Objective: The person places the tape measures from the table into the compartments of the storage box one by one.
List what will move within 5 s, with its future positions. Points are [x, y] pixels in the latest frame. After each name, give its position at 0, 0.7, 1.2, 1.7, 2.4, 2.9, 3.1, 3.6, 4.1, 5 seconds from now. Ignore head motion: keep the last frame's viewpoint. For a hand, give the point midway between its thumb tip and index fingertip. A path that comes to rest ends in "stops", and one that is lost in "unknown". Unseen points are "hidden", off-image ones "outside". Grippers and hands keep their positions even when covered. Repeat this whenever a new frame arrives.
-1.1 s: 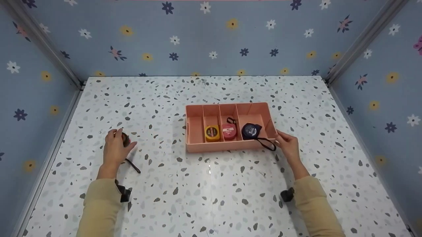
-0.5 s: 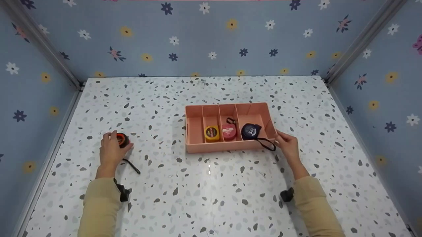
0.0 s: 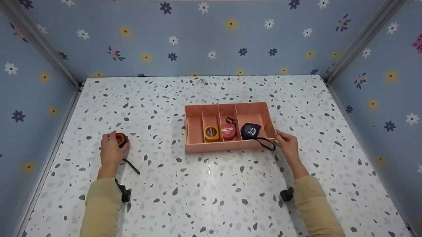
black and orange tape measure: [121, 140] [120, 138] [121, 135] [126, 131] [138, 126] [148, 126] [152, 125] [159, 124] [167, 122] [182, 121]
left hand: [117, 134] [116, 132] [118, 129] [123, 125] [137, 121] [147, 120] [150, 120] [158, 118] [166, 117] [181, 116]

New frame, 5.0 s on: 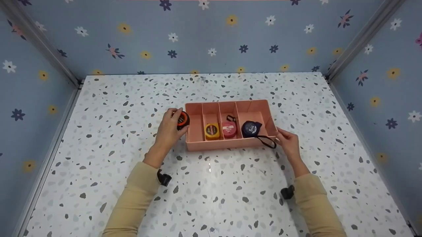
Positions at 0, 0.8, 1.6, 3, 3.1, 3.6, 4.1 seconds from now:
black and orange tape measure: [182, 119] [194, 122] [197, 126] [197, 130] stops
left hand: [181, 114] [193, 117] [197, 121] [197, 128] stops

